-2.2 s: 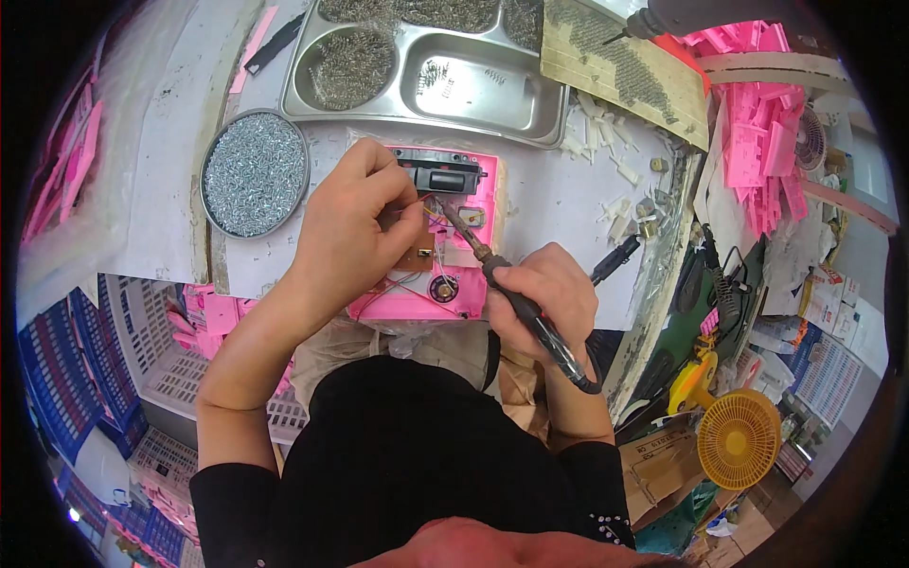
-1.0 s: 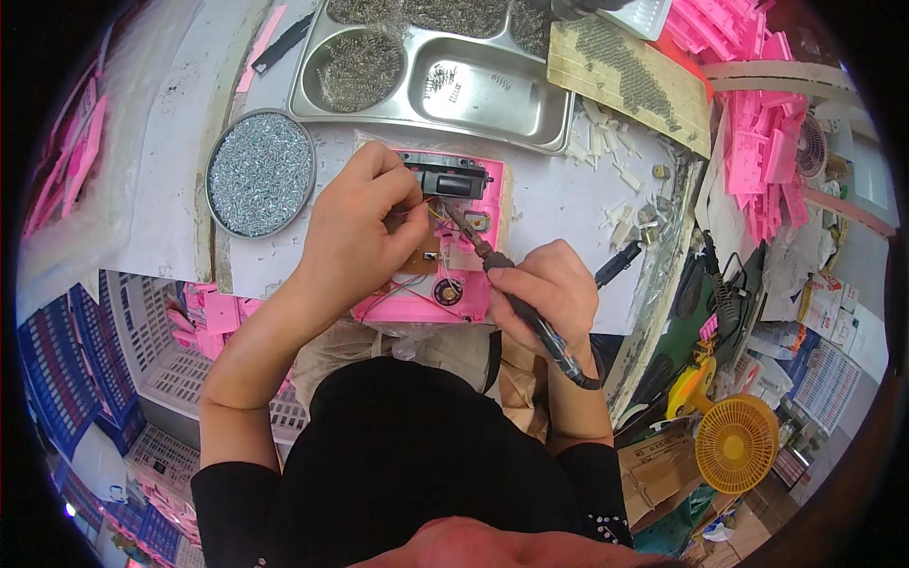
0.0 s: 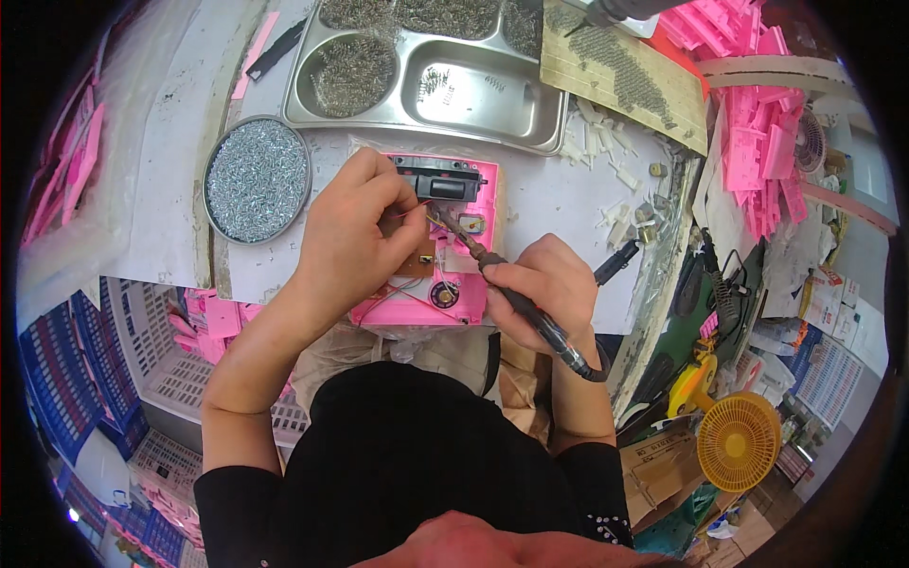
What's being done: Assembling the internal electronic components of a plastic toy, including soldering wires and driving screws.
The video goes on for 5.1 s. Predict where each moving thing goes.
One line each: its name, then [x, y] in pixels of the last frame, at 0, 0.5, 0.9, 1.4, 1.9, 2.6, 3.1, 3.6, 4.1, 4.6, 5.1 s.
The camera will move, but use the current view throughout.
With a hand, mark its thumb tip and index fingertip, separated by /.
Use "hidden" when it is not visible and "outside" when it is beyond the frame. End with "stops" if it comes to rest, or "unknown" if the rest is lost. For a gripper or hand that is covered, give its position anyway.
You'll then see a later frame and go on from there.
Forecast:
soldering iron: [514, 295] [513, 293] [523, 299] [538, 304] [562, 312] [515, 272] [501, 263] [573, 330] [529, 360] [526, 355] [537, 359]
left hand: [415, 213]/[403, 207] [417, 211]/[405, 208] [420, 210]/[406, 209] [415, 208]/[406, 204] [433, 282]/[443, 271] [442, 266]/[443, 254] [442, 263]/[442, 248] [434, 281]/[442, 269] stops
right hand: [493, 285]/[494, 268] [491, 279]/[493, 263] [501, 289]/[502, 274] [518, 303]/[529, 281] [540, 301]/[556, 286] [490, 276]/[513, 236] [467, 264]/[494, 226] [542, 329]/[569, 311] [513, 355]/[516, 339] [507, 349]/[511, 331] [520, 353]/[525, 335]

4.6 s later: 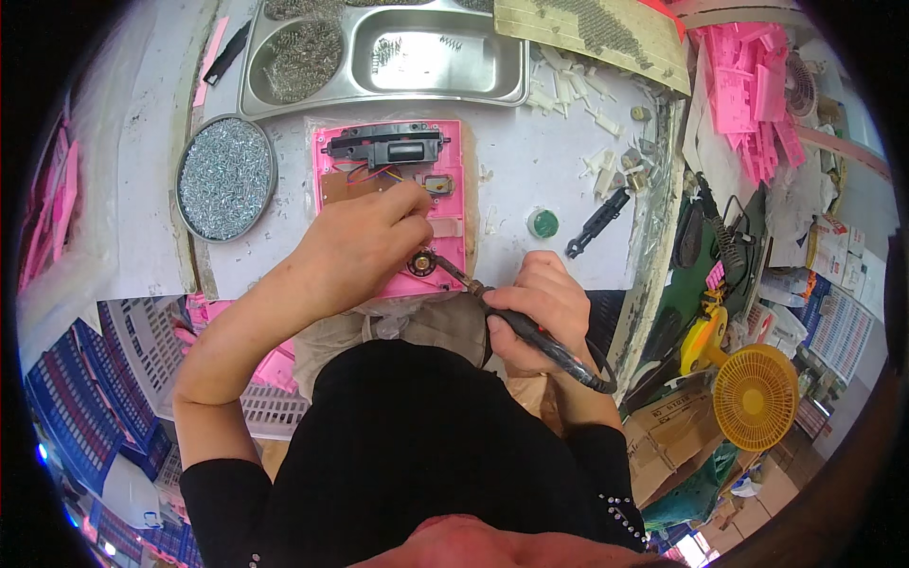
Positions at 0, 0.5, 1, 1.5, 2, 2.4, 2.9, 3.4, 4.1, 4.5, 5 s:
soldering iron: [514, 318] [527, 322] [521, 322] [514, 315] [532, 324] [535, 323] [521, 322] [518, 318] [535, 321] [541, 323] [618, 333]
left hand: [409, 249]/[417, 237] [407, 251]/[415, 238] [408, 250]/[416, 237] [411, 250]/[414, 238] [409, 251]/[415, 238] [407, 255]/[417, 243] [408, 259]/[422, 244] [407, 260]/[421, 245] [406, 257]/[419, 245] [404, 259]/[418, 245] [395, 267]/[411, 256]
right hand: [494, 314]/[495, 294] [508, 317]/[510, 296] [501, 317]/[502, 297] [496, 312]/[496, 291] [511, 317]/[513, 301] [512, 317]/[514, 301] [503, 316]/[503, 303] [499, 313]/[500, 296] [514, 316]/[516, 299] [518, 318]/[525, 296] [583, 317]/[598, 298]

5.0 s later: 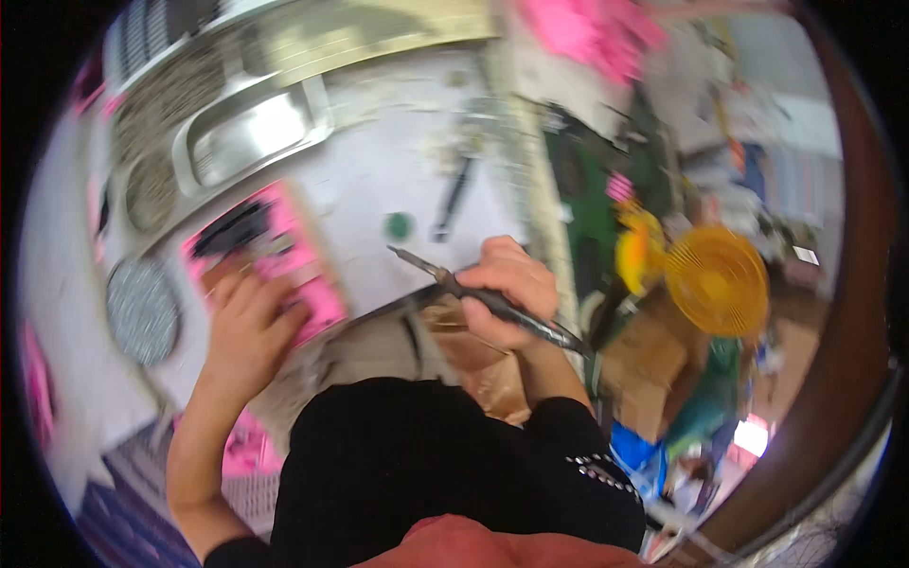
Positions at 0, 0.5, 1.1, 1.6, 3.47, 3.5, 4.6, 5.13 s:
soldering iron: [486, 297] [663, 220] [611, 162] stops
pink plastic back cover: hidden hidden hidden hidden hidden hidden [588, 15] [442, 128]
left hand: [293, 324]/[300, 309] [295, 318]/[297, 304] [305, 344]/[292, 299] [305, 344]/[288, 303] [289, 287]/[282, 252] [289, 286]/[281, 253] [298, 309]/[280, 260] [292, 316]/[272, 264]
right hand: [467, 294]/[468, 271] [647, 200]/[653, 193] [533, 226]/[537, 197] [308, 246]/[316, 232] [307, 231]/[321, 225] [306, 231]/[320, 226] [595, 9]/[609, 2] [479, 237]/[520, 158]

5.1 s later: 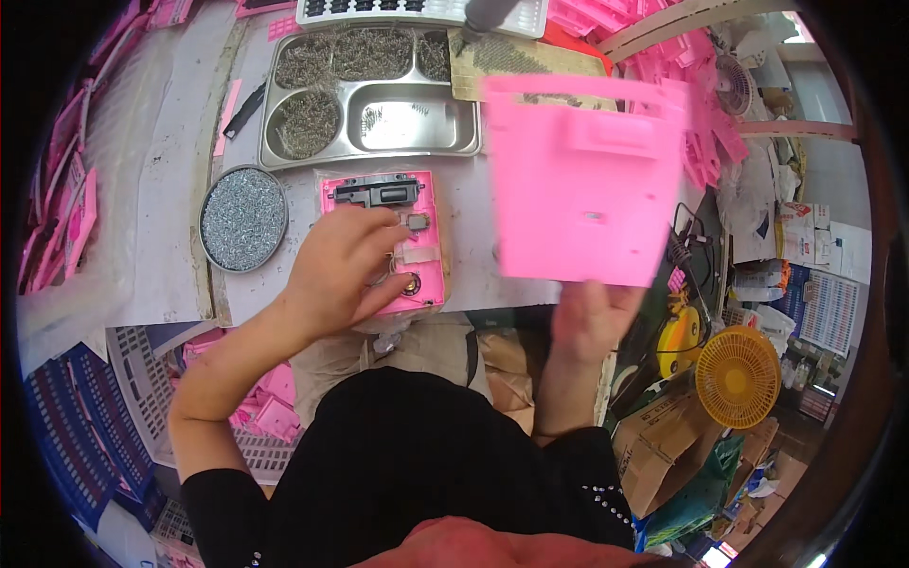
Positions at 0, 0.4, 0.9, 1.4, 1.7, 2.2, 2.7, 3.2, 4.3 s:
pink plastic back cover: [582, 182] [394, 187] [388, 237] [382, 241] stops
left hand: [400, 280]/[406, 230] [372, 237]/[338, 165] [357, 280]/[323, 210] [345, 280]/[319, 232] [344, 283]/[327, 239] [244, 217]/[237, 220] [352, 283]/[333, 285] [359, 279]/[341, 282] [341, 204]/[326, 203]
right hand: [582, 268]/[624, 222] [463, 245]/[487, 190] [434, 285]/[437, 241] [428, 286]/[424, 236] [429, 282]/[422, 241] [448, 257]/[437, 219] [438, 251]/[438, 213] [493, 200]/[490, 172] [435, 188]/[441, 187]

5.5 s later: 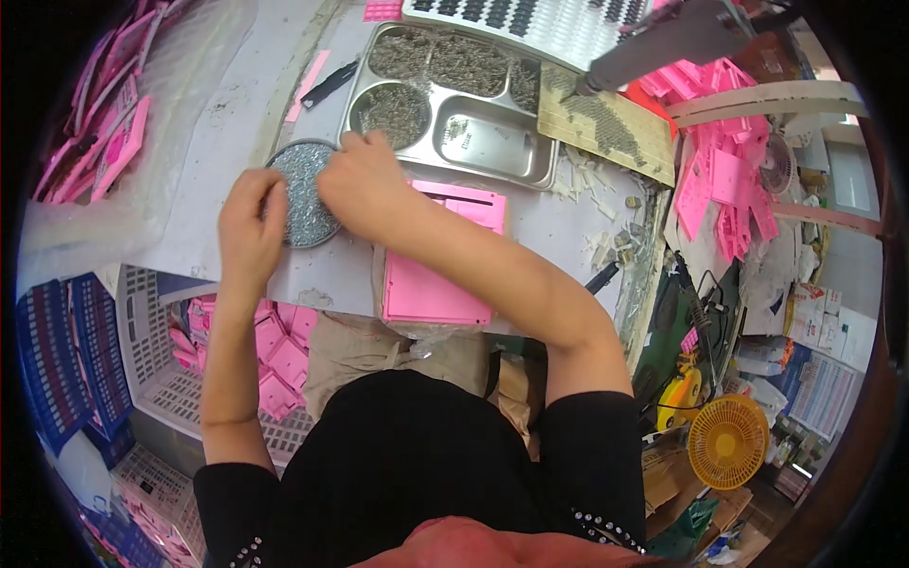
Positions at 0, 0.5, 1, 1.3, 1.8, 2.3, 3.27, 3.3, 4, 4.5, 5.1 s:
gray electric screwdriver: [670, 40] [670, 40] [670, 40] [670, 40] [670, 40] [670, 40] [670, 40] [670, 40] [670, 40] [670, 40] [621, 158]
left hand: [285, 184]/[282, 184] [346, 165]/[346, 163] [489, 191]/[476, 182] [484, 196]/[476, 186] [451, 175]/[448, 157] [287, 208]/[281, 203] [300, 186]/[290, 188] [300, 184]/[289, 186] [449, 335]/[461, 338] [418, 289]/[410, 287] [435, 281]/[430, 278]
right hand: [338, 196]/[339, 196] [380, 141]/[390, 136] [525, 289]/[531, 291] [512, 282]/[511, 271] [479, 302]/[487, 296] [477, 301]/[483, 290] [506, 332]/[508, 332] [504, 331]/[506, 333] [455, 343]/[466, 328] [639, 81]/[673, 54] [487, 204]/[503, 150]

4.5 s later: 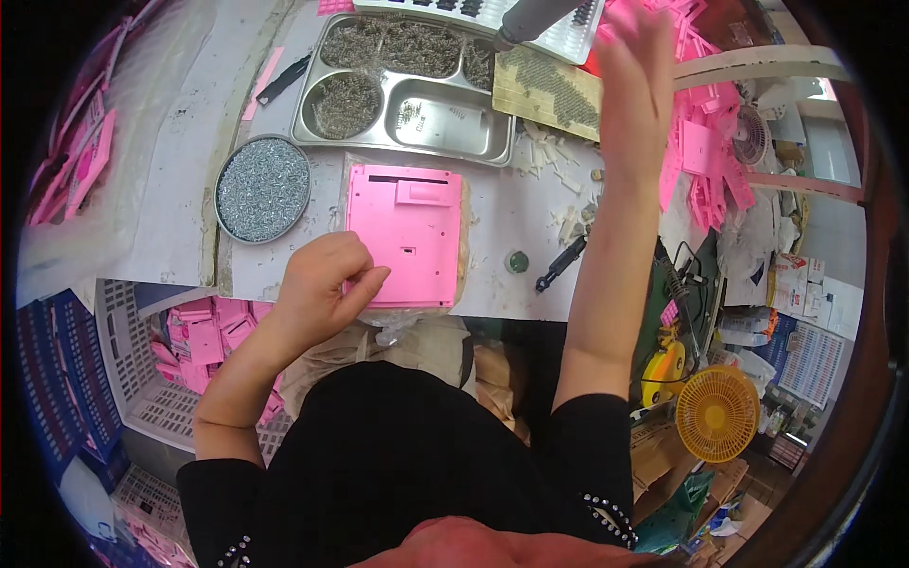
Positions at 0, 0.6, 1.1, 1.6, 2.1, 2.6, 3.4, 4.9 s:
gray electric screwdriver: [540, 16] [568, 121] [596, 210] [625, 235] [635, 304] [647, 334] [583, 347] [613, 184]
left hand: [376, 274]/[368, 273] [394, 266]/[387, 262] [424, 238]/[416, 225] [440, 246]/[427, 237] [431, 281]/[412, 283] [428, 292]/[411, 297] [399, 273]/[392, 268] [407, 281]/[398, 274]
right hand: [584, 44]/[621, 16] [428, 177]/[442, 123] [462, 200]/[488, 162] [493, 211]/[524, 175] [531, 305]/[554, 250] [539, 345]/[569, 292] [482, 343]/[498, 307] [484, 173]/[507, 165]

